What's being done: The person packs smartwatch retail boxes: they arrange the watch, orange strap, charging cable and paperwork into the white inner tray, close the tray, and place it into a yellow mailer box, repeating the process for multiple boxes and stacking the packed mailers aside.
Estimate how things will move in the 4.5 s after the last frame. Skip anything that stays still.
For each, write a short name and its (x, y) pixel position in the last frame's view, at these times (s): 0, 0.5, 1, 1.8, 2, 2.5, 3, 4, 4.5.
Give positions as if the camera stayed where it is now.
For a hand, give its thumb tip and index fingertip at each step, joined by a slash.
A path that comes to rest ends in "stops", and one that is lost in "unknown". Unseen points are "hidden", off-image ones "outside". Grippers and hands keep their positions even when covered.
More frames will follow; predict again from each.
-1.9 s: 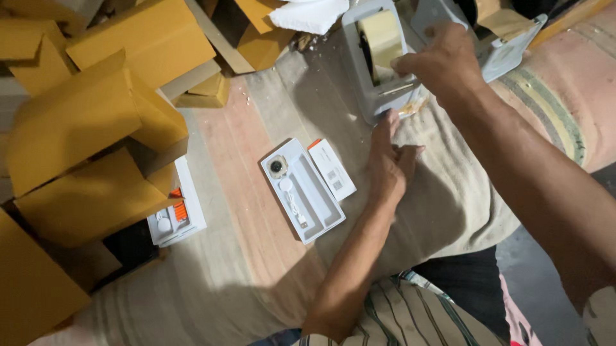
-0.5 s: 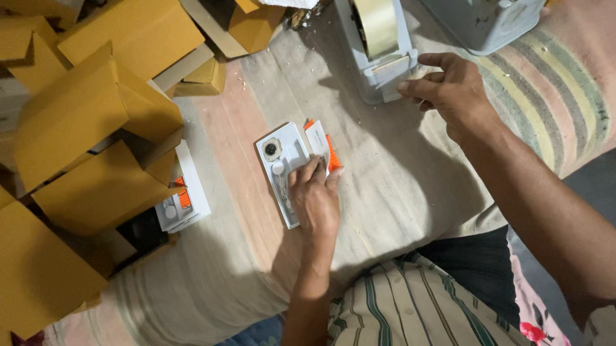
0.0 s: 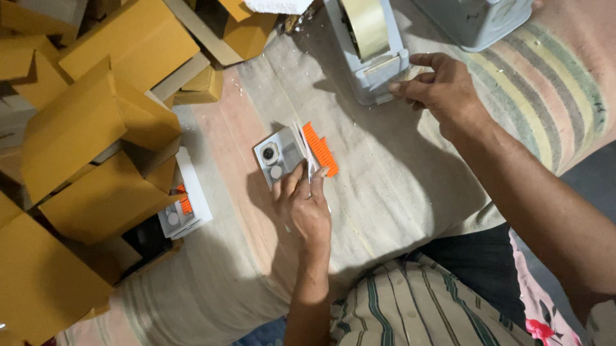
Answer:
white paper leaflet: (312, 161) (351, 134) (369, 161) stops
piece of clear tape: (384, 93) (382, 90) (380, 73) (383, 101) (383, 97) (382, 94) (388, 97) (387, 99) (392, 95)
left hand: (321, 170)/(316, 165) (409, 158)/(388, 145) (345, 72)/(377, 79) (365, 68)/(385, 80) (362, 62)/(383, 77) (358, 65)/(381, 77) (386, 70)/(389, 72) (352, 68)/(389, 75) (392, 73)/(394, 75)
right hand: (396, 90)/(413, 61) (396, 86)/(417, 56) (395, 68)/(421, 39) (397, 96)/(423, 68) (399, 92)/(422, 66) (399, 87)/(423, 65) (401, 97)/(420, 74) (402, 91)/(420, 67) (400, 103)/(422, 83)

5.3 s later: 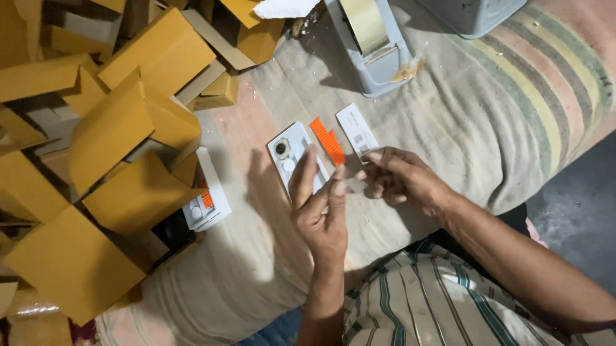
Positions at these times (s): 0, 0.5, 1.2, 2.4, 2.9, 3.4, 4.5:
piece of clear tape: (352, 183) (332, 202) (320, 173) (308, 172) (302, 166) (302, 160) (316, 160)
left hand: (341, 181)/(341, 166) (311, 198)/(315, 179) (308, 203)/(290, 192) (299, 198)/(298, 180) (300, 187)/(306, 183) (301, 182)/(305, 183) (306, 172)/(310, 181)
right hand: (377, 156)/(366, 162) (349, 209)/(341, 196) (333, 164)/(343, 163) (321, 164)/(328, 161) (310, 162)/(327, 161) (315, 158)/(309, 143) (330, 155)/(330, 147)

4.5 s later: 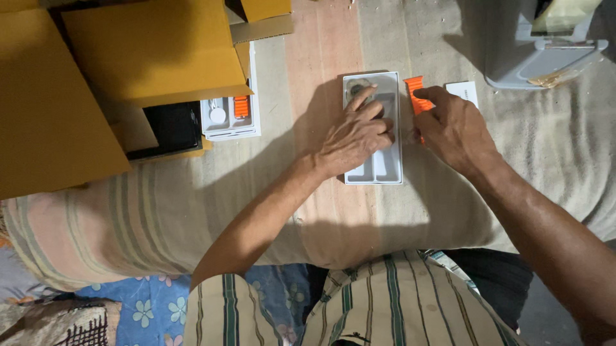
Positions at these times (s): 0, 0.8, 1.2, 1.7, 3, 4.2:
piece of clear tape: (400, 128) (400, 135) (402, 123) (402, 127) (394, 124) (385, 128)
left hand: (380, 135)/(379, 147) (394, 129)/(390, 115) (404, 121)/(400, 102) (395, 120)/(391, 115) (396, 115)/(388, 122) (384, 119)/(377, 126)
right hand: (420, 131)/(426, 122) (420, 121)/(431, 77) (416, 118)/(434, 61) (438, 110)/(448, 85) (398, 145)/(405, 134) (399, 149)/(412, 131)

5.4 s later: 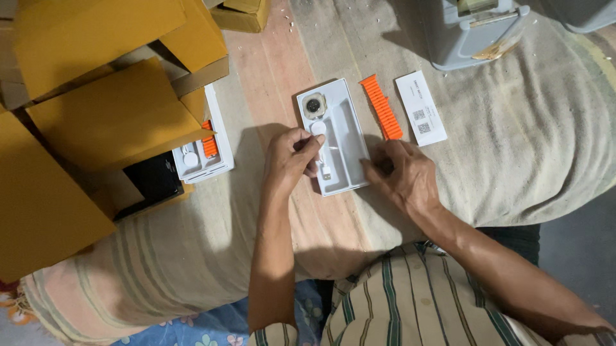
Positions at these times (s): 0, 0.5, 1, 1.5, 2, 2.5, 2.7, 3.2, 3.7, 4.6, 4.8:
long orange watch strap: (381, 107) (381, 107) (381, 107) (381, 107) (381, 107) (378, 105) (380, 104) (338, 145) (320, 162) stops
short orange buckle strap: (391, 112) (391, 112) (391, 112) (391, 112) (391, 112) (391, 112) (391, 112) (391, 112) (391, 112) (398, 111) (383, 125)
right hand: (368, 163)/(379, 150) (370, 170)/(384, 164) (371, 170)/(382, 158) (373, 168)/(383, 155) (428, 168)/(425, 160) (385, 132)/(397, 118) (395, 127)/(405, 117) (367, 156)/(374, 147) (369, 154)/(372, 154) (403, 121)/(412, 120) (412, 112)/(414, 110)

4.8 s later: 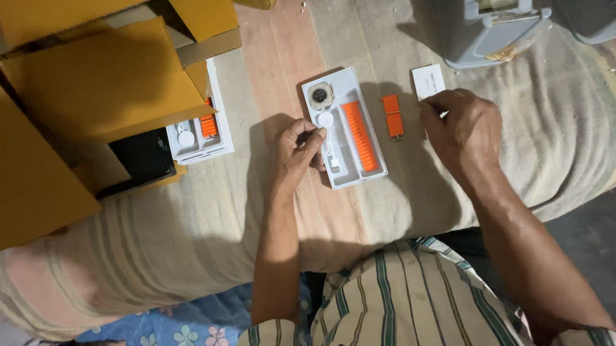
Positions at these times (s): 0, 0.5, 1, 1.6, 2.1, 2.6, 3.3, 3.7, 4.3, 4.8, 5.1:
short orange buckle strap: (393, 117) (393, 116) (358, 125) (355, 129) (354, 128) (355, 130) (357, 126) (358, 128) (358, 125) (358, 125) (357, 119)
piece of clear tape: (333, 135) (334, 134) (333, 134) (335, 133) (336, 132) (341, 128) (345, 124) (348, 133) (356, 128) stops
left hand: (323, 131)/(320, 139) (323, 132)/(321, 139) (324, 131)/(322, 137) (325, 131)/(323, 137) (325, 130)/(324, 137) (334, 126)/(339, 138) (315, 124)/(339, 124) (329, 148)/(340, 134) (354, 137)/(353, 123) (355, 142)/(353, 119) (359, 134)/(356, 119)
right hand: (424, 106)/(425, 105) (403, 119)/(411, 112) (374, 129)/(380, 126) (371, 136)/(369, 126) (370, 137)/(365, 127) (364, 139)/(365, 128) (360, 140)/(368, 130) (359, 139)/(369, 130) (365, 137)/(368, 130) (368, 143)/(362, 129) (372, 143)/(363, 129)

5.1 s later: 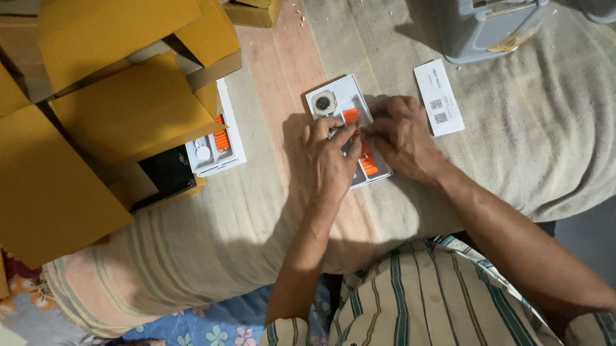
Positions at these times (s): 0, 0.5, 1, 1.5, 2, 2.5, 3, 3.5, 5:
left hand: (359, 137)/(355, 123) (361, 140)/(348, 125) (364, 146)/(368, 133) (363, 150)/(367, 134) (362, 151)/(368, 133) (363, 155)/(366, 140) (360, 156)/(363, 143) (364, 153)/(367, 136) (371, 164)/(369, 122)
right hand: (374, 144)/(364, 131) (372, 141)/(379, 111) (376, 142)/(390, 118) (373, 151)/(389, 123) (376, 152)/(391, 124) (382, 141)/(389, 120) (368, 124)/(385, 115) (383, 133)/(386, 119) (391, 158)/(393, 141)

